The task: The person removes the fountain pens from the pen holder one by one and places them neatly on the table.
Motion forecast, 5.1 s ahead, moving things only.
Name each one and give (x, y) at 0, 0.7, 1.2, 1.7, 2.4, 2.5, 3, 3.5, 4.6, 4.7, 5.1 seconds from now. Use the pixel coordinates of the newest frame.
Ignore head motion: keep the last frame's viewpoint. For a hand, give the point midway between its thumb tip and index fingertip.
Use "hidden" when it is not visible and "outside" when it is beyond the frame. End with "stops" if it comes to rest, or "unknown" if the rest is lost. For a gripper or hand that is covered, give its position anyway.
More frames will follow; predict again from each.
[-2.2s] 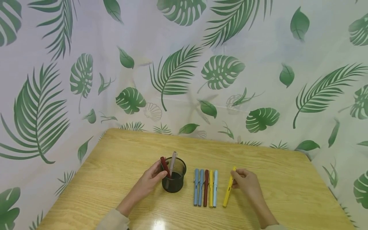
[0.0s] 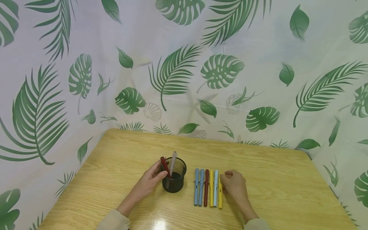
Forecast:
pale gray fountain pen: (173, 165) (173, 165) (173, 165) (173, 165) (173, 165) (173, 165) (172, 165) (177, 163) (207, 153) (210, 153) (227, 156)
right hand: (226, 170) (226, 167) (214, 161) (200, 157) (185, 153) (183, 153) (179, 154) (186, 151) (221, 143) (224, 142) (238, 144)

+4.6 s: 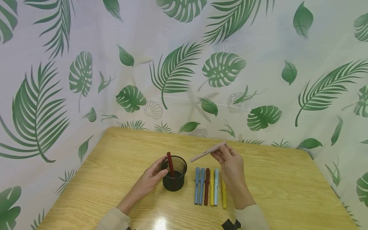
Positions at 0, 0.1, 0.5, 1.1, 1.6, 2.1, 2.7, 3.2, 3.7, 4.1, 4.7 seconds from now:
pale gray fountain pen: (208, 152) (211, 152) (228, 155) (248, 162) (258, 168) (258, 174) (248, 180) (240, 185) (236, 187) (234, 189) (232, 190)
right hand: (222, 142) (224, 141) (239, 143) (258, 148) (265, 153) (262, 158) (250, 161) (244, 164) (239, 167) (236, 168) (234, 169)

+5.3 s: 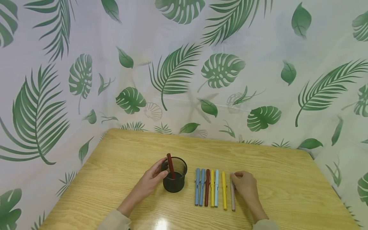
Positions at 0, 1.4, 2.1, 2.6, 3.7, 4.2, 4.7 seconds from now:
dark red fountain pen: (171, 166) (171, 166) (171, 166) (171, 166) (179, 165) (181, 163) (198, 158)
right hand: (234, 170) (218, 158) (193, 151) (182, 151) (182, 151) (195, 148) (212, 145)

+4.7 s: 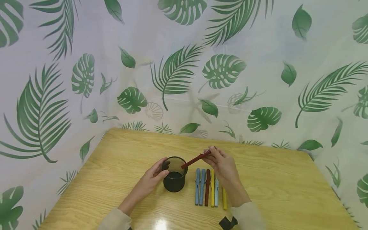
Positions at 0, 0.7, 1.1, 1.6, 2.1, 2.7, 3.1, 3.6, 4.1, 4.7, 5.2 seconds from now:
dark red fountain pen: (198, 158) (238, 163) (257, 171) (263, 176) (256, 182) (250, 189) (248, 190) (246, 191) (245, 192) stops
right hand: (213, 145) (249, 148) (266, 154) (270, 158) (261, 162) (252, 166) (249, 168) (247, 168) (244, 170) (244, 171) (247, 170)

